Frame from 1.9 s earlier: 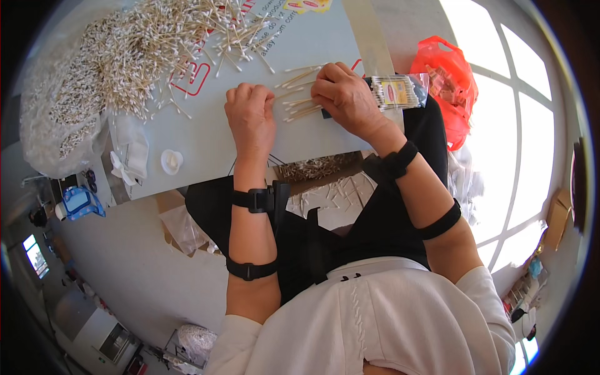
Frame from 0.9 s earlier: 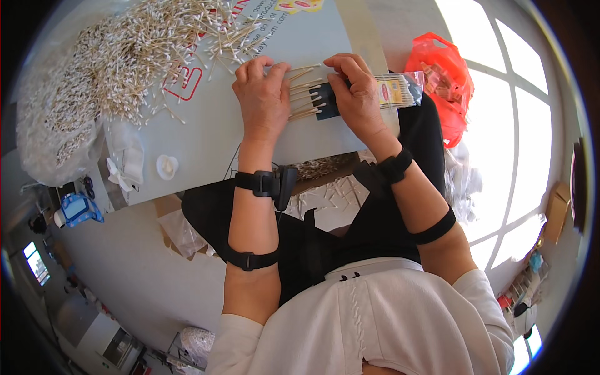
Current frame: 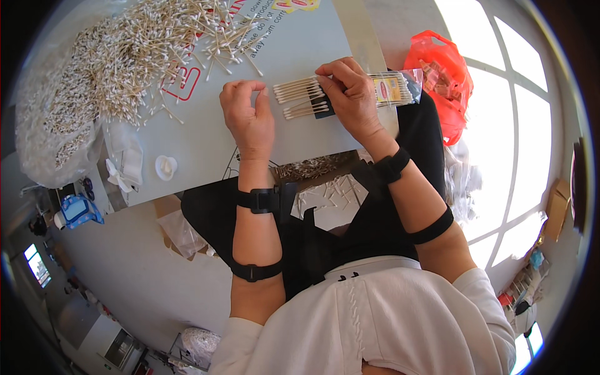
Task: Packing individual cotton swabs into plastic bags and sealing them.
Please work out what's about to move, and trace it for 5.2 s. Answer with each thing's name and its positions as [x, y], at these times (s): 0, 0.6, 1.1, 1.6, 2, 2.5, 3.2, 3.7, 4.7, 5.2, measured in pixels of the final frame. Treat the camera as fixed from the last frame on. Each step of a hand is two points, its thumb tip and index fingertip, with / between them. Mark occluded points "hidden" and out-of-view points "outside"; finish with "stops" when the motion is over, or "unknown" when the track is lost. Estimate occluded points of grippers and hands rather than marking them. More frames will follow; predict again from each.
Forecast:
left hand: [264, 92]/[262, 85] [279, 86]/[277, 81] [282, 96]/[277, 89] [263, 81]/[265, 81] [257, 84]/[252, 87] [248, 50]/[246, 43] [280, 65]/[276, 63] [257, 74]/[255, 59] [278, 72]/[275, 64] [252, 70]/[259, 49]
right hand: [322, 80]/[320, 74] [313, 94]/[314, 89] [334, 76]/[331, 71] [334, 76]/[331, 73] [333, 76]/[332, 73] [331, 76]/[331, 75] [330, 76]/[328, 74] [334, 66]/[329, 56] [325, 60]/[321, 48] [325, 65]/[320, 49]

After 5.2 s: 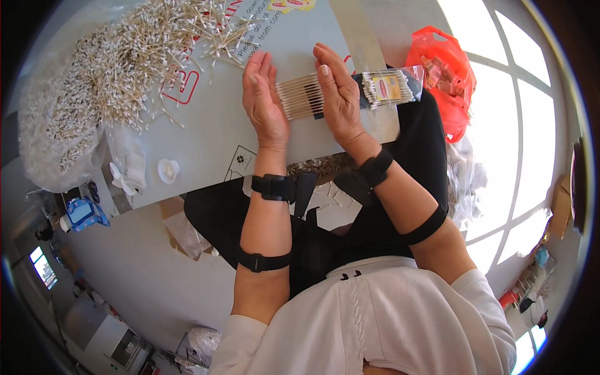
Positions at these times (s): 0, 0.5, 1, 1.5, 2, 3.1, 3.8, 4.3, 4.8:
single cotton swab: hidden hidden hidden hidden hidden hidden hidden [295, 79] [288, 65]
left hand: [248, 73]/[255, 52] [235, 89]/[239, 65] [321, 133]/[293, 89] [323, 132]/[296, 89] unknown
right hand: [321, 66]/[317, 49] [330, 66]/[326, 51] [342, 100]/[339, 95] [333, 108]/[329, 104] [331, 106]/[329, 98] [330, 102]/[325, 91] [324, 95]/[322, 90] [316, 72]/[313, 69] [321, 114]/[310, 83]

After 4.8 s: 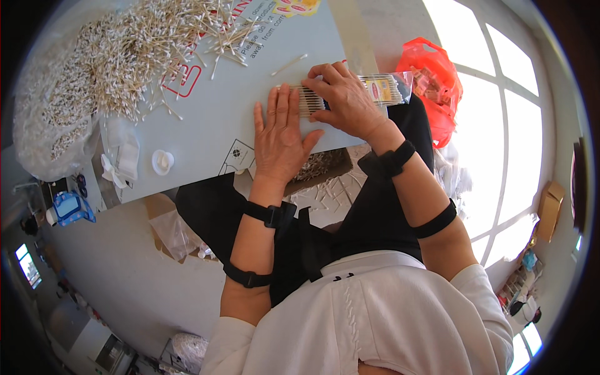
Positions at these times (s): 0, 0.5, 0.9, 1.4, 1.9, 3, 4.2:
bunch of cotton swabs: [306, 101] [307, 100] [308, 98] [307, 99] [309, 99] [343, 89] [345, 91]
left hand: [318, 130]/[294, 90] [320, 127]/[296, 86] [321, 127]/[296, 85] [317, 126]/[297, 85] [320, 125]/[297, 85] [358, 110]/[327, 75] [348, 117]/[350, 100]
right hand: [316, 113]/[307, 84] [320, 108]/[315, 86] [320, 98]/[321, 93] [323, 90]/[322, 88] [326, 114]/[314, 82] [363, 95]/[366, 66] [371, 89]/[370, 65]

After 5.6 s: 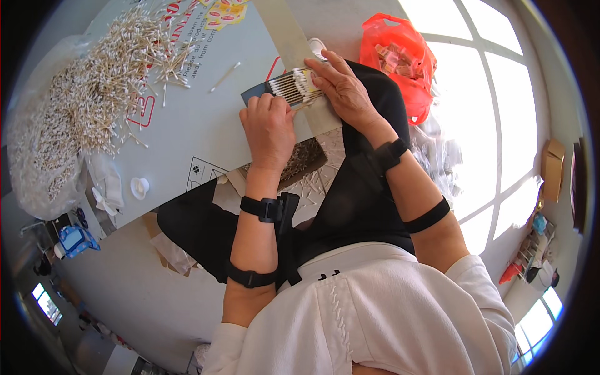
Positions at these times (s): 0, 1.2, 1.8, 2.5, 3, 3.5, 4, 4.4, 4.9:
left hand: [291, 114]/[287, 111] [293, 110]/[293, 105] [292, 111]/[292, 107] [298, 105]/[298, 100] [283, 103]/[286, 102] [292, 112]/[292, 105] [287, 120]/[287, 117] [285, 111]/[284, 111] [289, 99]/[279, 87]

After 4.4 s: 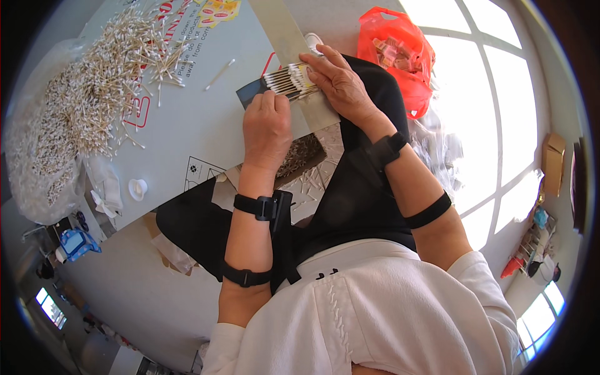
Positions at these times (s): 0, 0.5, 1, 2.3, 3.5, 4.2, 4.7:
clear swab bag with yellow label: [313, 73] [314, 72] [322, 68] [294, 59] stops
single cotton swab: [219, 75] [219, 75] [219, 75] [231, 106] [226, 102] [218, 102] [218, 102]
bunch of cotton swabs: hidden hidden hidden [174, 65] [218, 65] [217, 78] [221, 86]
left hand: [282, 108]/[281, 107] [286, 94]/[276, 83] [270, 71]/[258, 52] [205, 95]/[189, 93] [216, 78]/[211, 47] [222, 95]/[211, 83] [226, 102]/[209, 81]

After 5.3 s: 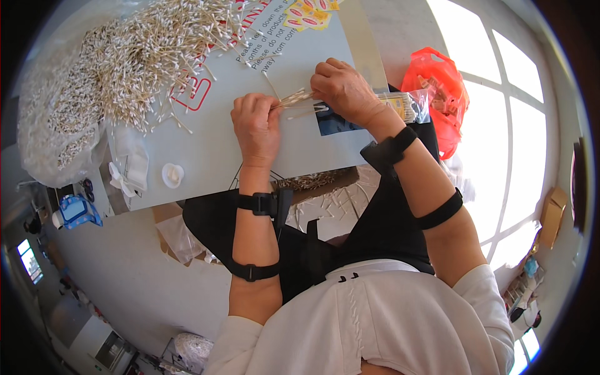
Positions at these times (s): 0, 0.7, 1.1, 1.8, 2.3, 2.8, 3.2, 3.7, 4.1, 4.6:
bunch of cotton swabs: [293, 98] [290, 95] [299, 99] [304, 98] stops
left hand: [279, 110]/[276, 103] [272, 103]/[270, 90] [281, 102]/[282, 93] [281, 78]/[276, 61] [293, 86]/[293, 80] [294, 86]/[295, 83] [294, 86]/[295, 83] [291, 66]/[294, 63] [287, 80]/[292, 77] [290, 93]/[292, 83]
right hand: [317, 94]/[320, 88] [304, 87]/[304, 80] [300, 83]/[299, 82] [313, 75]/[308, 61] [327, 77]/[324, 65] [320, 65]/[322, 66] [334, 60]/[337, 65] [338, 193]/[339, 190] [333, 186]/[331, 178] [322, 196]/[316, 188]

